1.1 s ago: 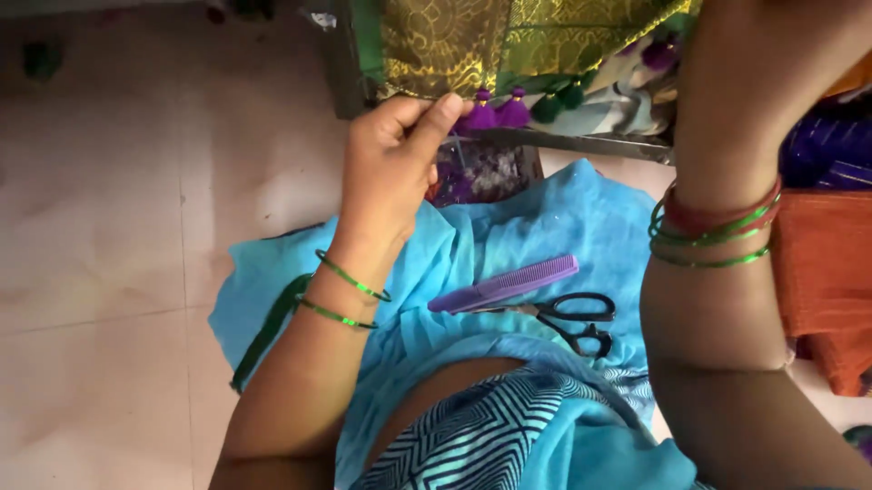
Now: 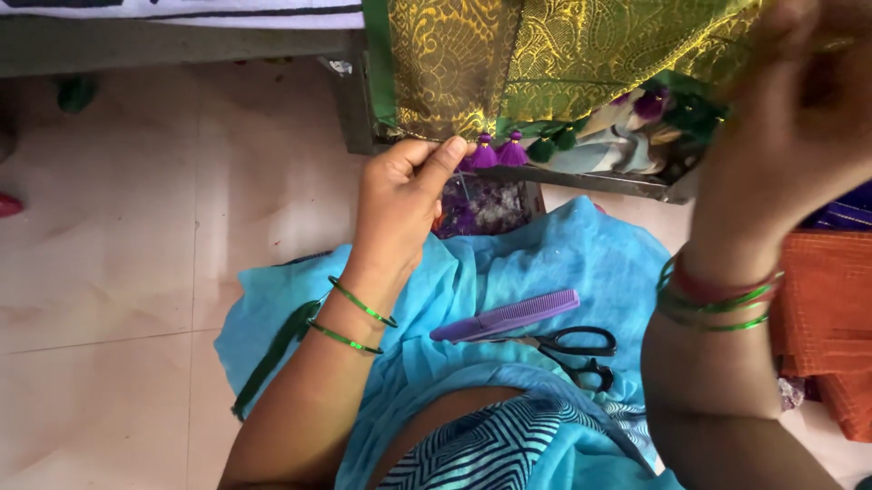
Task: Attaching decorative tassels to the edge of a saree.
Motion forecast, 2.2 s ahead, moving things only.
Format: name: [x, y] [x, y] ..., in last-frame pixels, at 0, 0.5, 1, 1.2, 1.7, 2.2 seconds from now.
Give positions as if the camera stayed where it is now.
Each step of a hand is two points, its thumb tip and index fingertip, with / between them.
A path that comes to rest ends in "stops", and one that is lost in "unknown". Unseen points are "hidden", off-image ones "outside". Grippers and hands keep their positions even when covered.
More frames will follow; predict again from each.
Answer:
green and gold saree: [531, 65] [533, 58] [531, 54] [532, 57] [541, 44] [537, 30]
needle with thread: [463, 186] [461, 185] [458, 185] [460, 188] [456, 208] [456, 187]
left hand: [457, 144]/[470, 154] [455, 141]/[467, 152] [453, 143]/[464, 151] [454, 146]/[465, 154] [451, 156]/[465, 166] [434, 145]/[452, 155]
right hand: [766, 41]/[773, 29] [815, 16]/outside outside/[769, 12] [778, 2]/[768, 20] [478, 228]/[462, 214] [824, 183]/[799, 206]

